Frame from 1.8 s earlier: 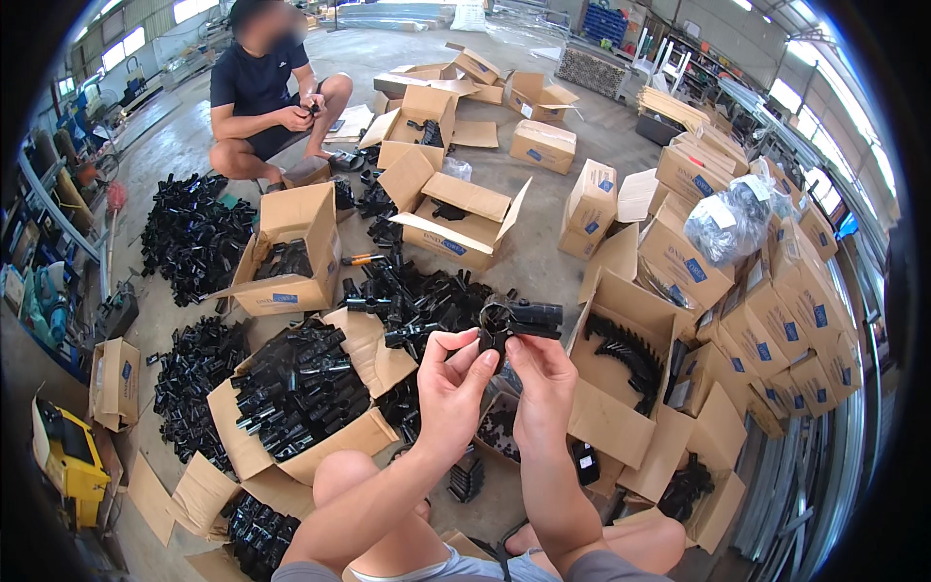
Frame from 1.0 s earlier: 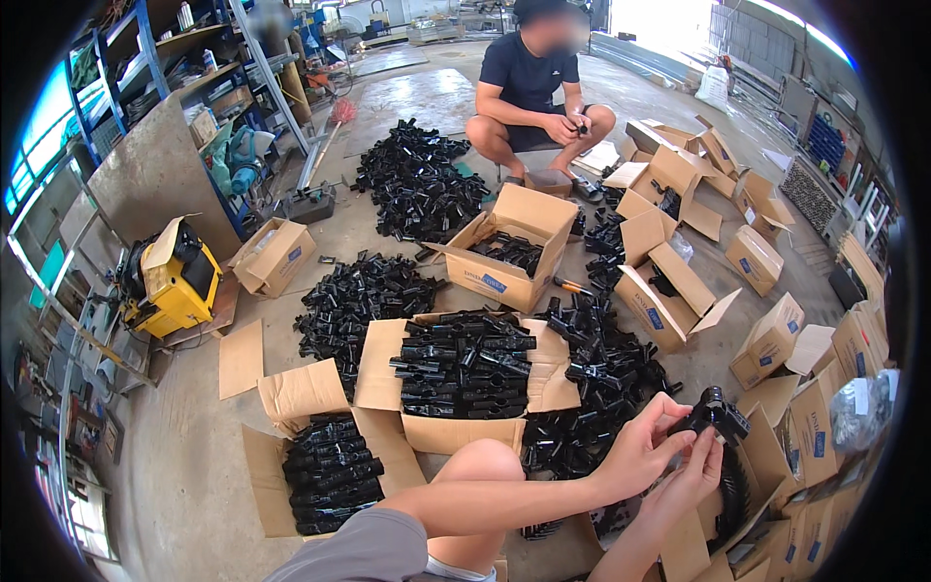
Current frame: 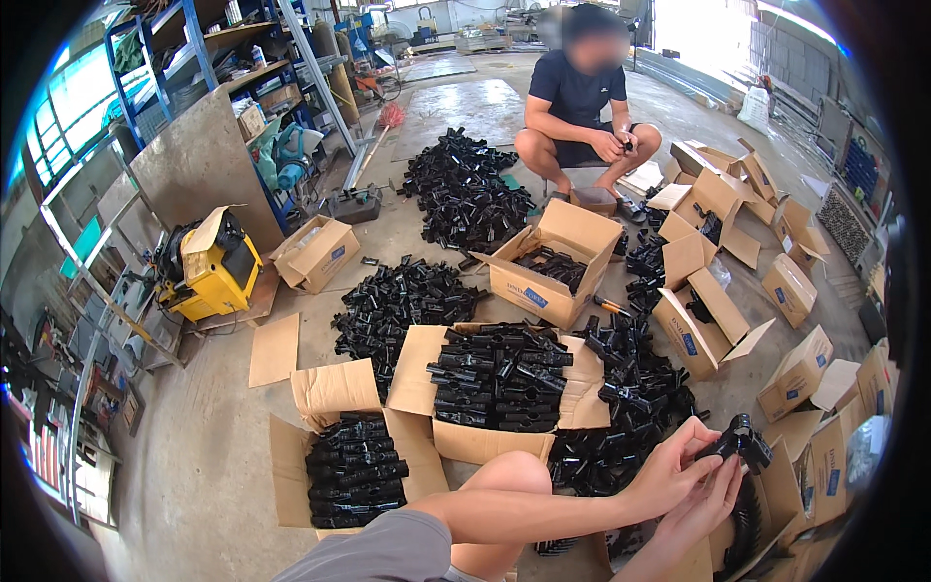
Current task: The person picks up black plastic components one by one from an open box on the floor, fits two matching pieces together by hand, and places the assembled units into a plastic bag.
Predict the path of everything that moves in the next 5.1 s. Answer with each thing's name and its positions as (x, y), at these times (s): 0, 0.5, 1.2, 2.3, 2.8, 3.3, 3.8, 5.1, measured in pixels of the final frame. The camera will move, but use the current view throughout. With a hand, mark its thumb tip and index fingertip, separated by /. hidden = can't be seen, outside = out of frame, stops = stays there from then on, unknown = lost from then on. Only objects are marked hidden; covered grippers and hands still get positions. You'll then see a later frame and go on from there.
black metal pipe joint assembly: (740, 442) (742, 448) (726, 431) (735, 553) hidden hidden hidden hidden
left hand: (713, 460)/(713, 446) (714, 463)/(715, 447) (706, 444)/(707, 431) (699, 503)/(703, 486) (702, 510)/(704, 495) (710, 477)/(705, 487) (706, 439)/(703, 452) (715, 487)/(714, 459)
right hand: (732, 464)/(733, 449) (735, 466)/(736, 452) (722, 468)/(730, 458) (740, 566)/(742, 564) unknown

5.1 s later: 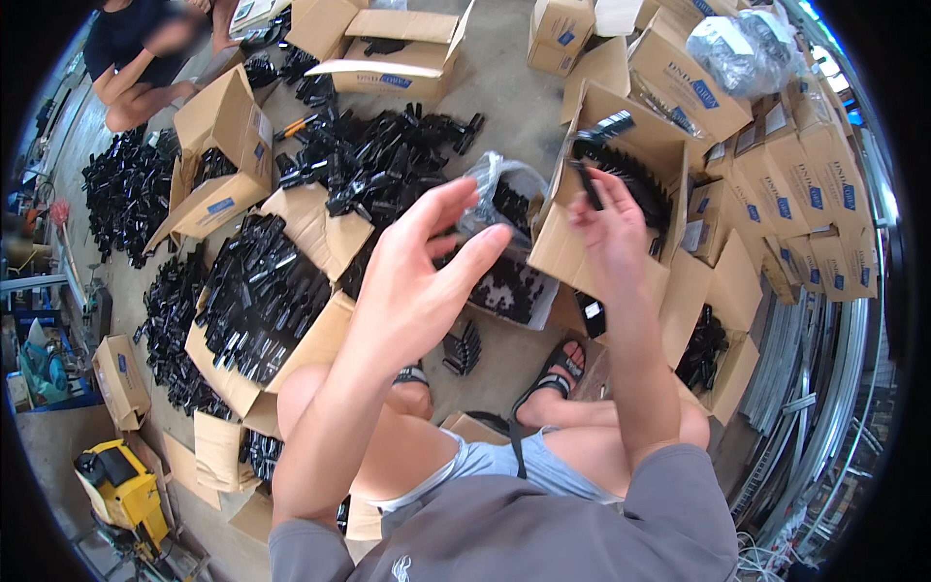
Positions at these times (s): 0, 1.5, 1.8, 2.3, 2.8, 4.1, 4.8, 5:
black T-shaped clamp half: (594, 150) (439, 174) (472, 186) (518, 214) (552, 230) (551, 223) (378, 164) (370, 164)
black T-shaped clamp half: hidden (459, 351) (466, 339) (529, 262) (538, 267) (538, 250) (366, 193) (361, 189)
left hand: (498, 236)/(470, 190) (449, 224)/(455, 194) (475, 263)/(463, 199) (490, 278)/(488, 208) (524, 301)/(524, 228) (530, 308)/(524, 240) (390, 246)/(369, 195) (382, 243)/(359, 187)
right hand: (596, 183)/(584, 173) (456, 328)/(463, 328) (469, 326)/(474, 318) (521, 294)/(523, 239) (579, 262)/(581, 219) (563, 245)/(560, 216) (549, 214)/(539, 212) (514, 212)/(513, 210)

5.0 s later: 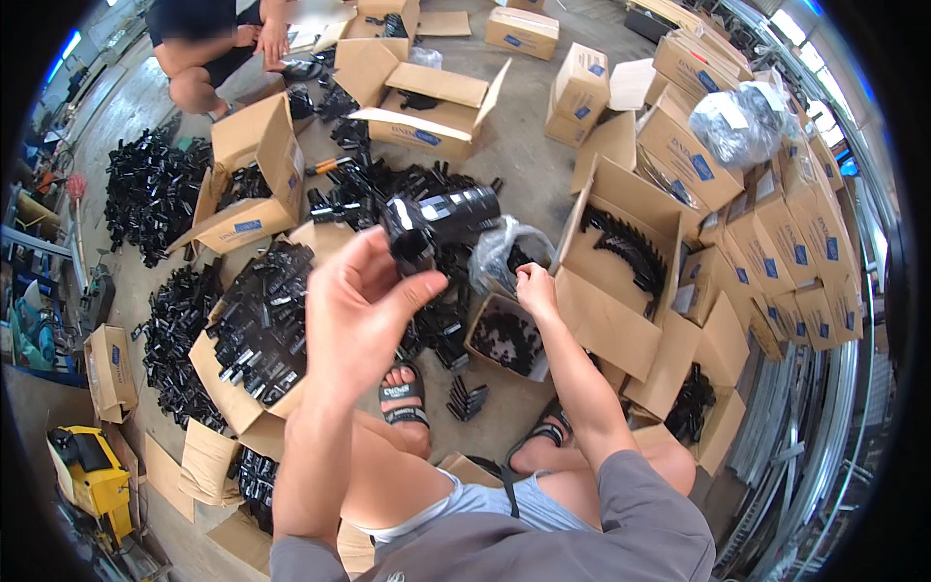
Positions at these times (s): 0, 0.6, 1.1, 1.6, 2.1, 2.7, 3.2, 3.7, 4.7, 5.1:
black T-shaped clamp half: (441, 218) (447, 228) (460, 226) (410, 222) (455, 241) (473, 255) (492, 258) (487, 257) (468, 230) (445, 229)
black T-shaped clamp half: (435, 237) (443, 243) (457, 242) (408, 238) (449, 255) (463, 274) (480, 278) (481, 279) (470, 250) (449, 249)
small black bolt: hidden hidden hidden (528, 199) (478, 223) (502, 247) hidden hidden hidden hidden
left hand: (443, 283)/(428, 235) (441, 276)/(419, 235) (444, 276)/(422, 236) (434, 274)/(419, 241) (457, 292)/(449, 248) (471, 298)/(452, 251) (492, 328)/(483, 227) (480, 286)/(476, 235) (450, 272)/(447, 205) (446, 270)/(423, 202)
right hand: (522, 273)/(521, 271) (510, 260)/(514, 261) (502, 254)/(508, 256) (532, 206)/(534, 200) (495, 218)/(501, 205) (518, 248)/(517, 235) (524, 269)/(519, 223) (522, 288)/(517, 292) (502, 354)/(505, 347) (505, 345)/(507, 338)

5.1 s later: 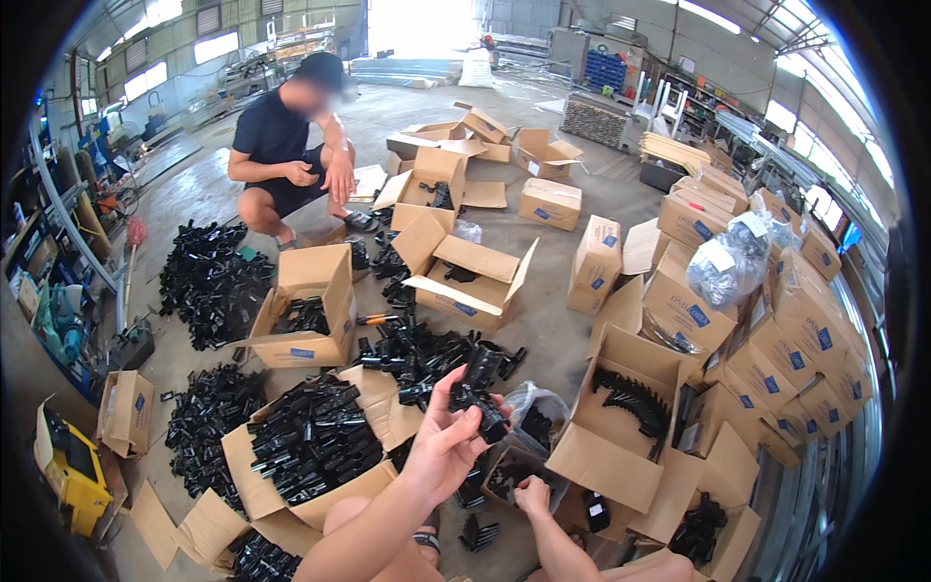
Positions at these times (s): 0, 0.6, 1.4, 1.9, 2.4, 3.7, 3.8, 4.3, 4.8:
black T-shaped clamp half: (477, 386) (486, 381) (495, 389) (496, 390) (507, 392) (511, 395) (511, 394) (512, 395) (527, 409)
black T-shaped clamp half: (479, 397) (486, 393) (493, 402) (494, 403) (506, 404) (510, 408) (509, 406) (510, 409) (522, 419)
left hand: (476, 410)/(465, 367) (501, 424)/(475, 373) (507, 430)/(479, 378) (512, 433)/(480, 378) (515, 434)/(491, 381) (516, 437)/(495, 384) (517, 437)/(496, 385) (515, 440)/(500, 387) (514, 449)/(510, 421)
right hand: (519, 489)/(522, 483) (527, 403)/(528, 393) (500, 406)/(507, 389) (504, 408)/(513, 395) (511, 413)/(520, 400) (531, 402)/(526, 398) (528, 402)/(520, 400) (539, 400)/(544, 377) (545, 408)/(544, 392)

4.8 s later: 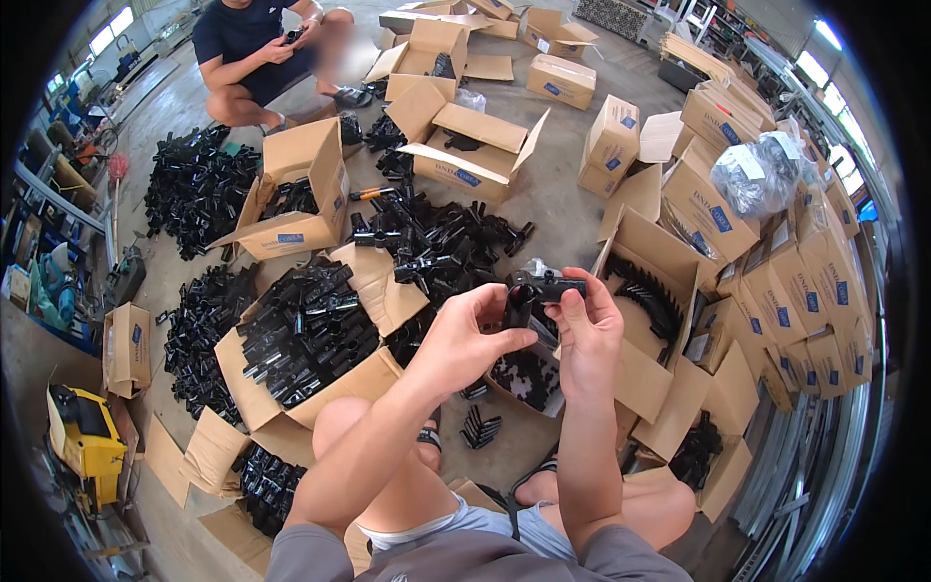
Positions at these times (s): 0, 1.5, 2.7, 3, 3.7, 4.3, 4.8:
black T-shaped clamp half: (547, 290) (542, 289) (489, 278) (493, 283) (489, 285) (491, 312) (504, 319)
black T-shaped clamp half: (541, 301) (536, 299) (486, 287) (491, 292) (486, 293) hidden hidden
small black bolt: hidden hidden hidden hidden (542, 279) (490, 297) hidden
left hand: (531, 339)/(526, 303) (530, 329)/(525, 304) (472, 298)/(472, 266) (481, 305)/(478, 275) (474, 307)/(476, 281) (481, 321)/(483, 307) (487, 325)/(490, 309)
right hand: (570, 289)/(567, 269) (566, 299)/(560, 288) (540, 299)/(543, 298) (551, 293)/(549, 297) (547, 285)/(550, 273) (501, 310)/(501, 302) (508, 318)/(510, 311)

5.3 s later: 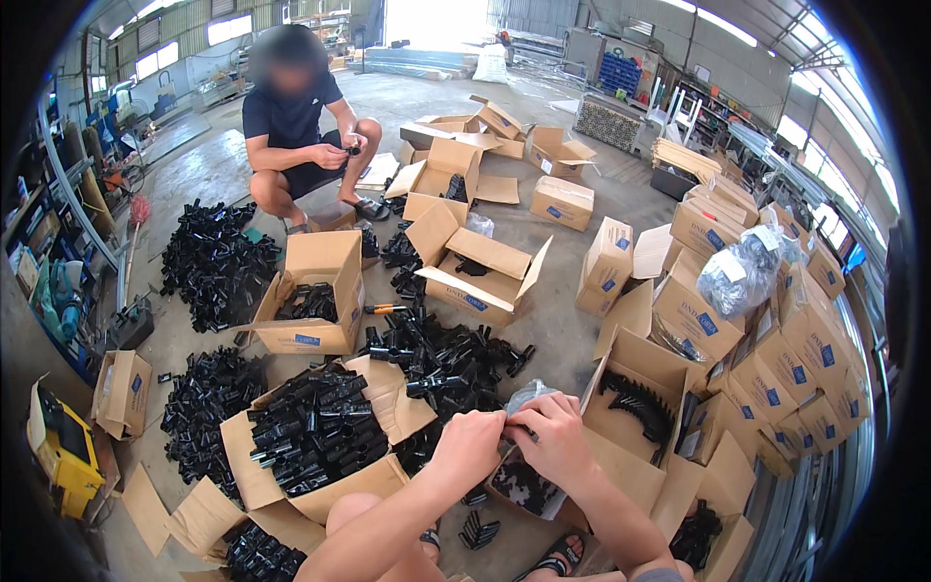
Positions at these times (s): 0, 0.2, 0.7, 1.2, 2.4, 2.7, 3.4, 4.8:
black T-shaped clamp half: (511, 431) (509, 428) (509, 429) (531, 417) (561, 438) (558, 437) (529, 415) (503, 378)
black T-shaped clamp half: hidden hidden hidden (532, 426) (558, 446) (558, 446) (530, 424) (504, 386)
left hand: (496, 439)/(498, 427) (496, 437)/(498, 425) (497, 437)/(498, 424) (519, 433)/(527, 398) (541, 453)/(554, 424) (542, 454)/(547, 421) (525, 413)/(540, 410) (514, 404)/(492, 393)
right hand: (511, 430)/(516, 421) (510, 427)/(515, 418) (509, 425)/(517, 419) (531, 430)/(538, 400) (554, 456)/(555, 436) (552, 446)/(551, 432) (522, 475)/(527, 477) (539, 431)/(541, 423)

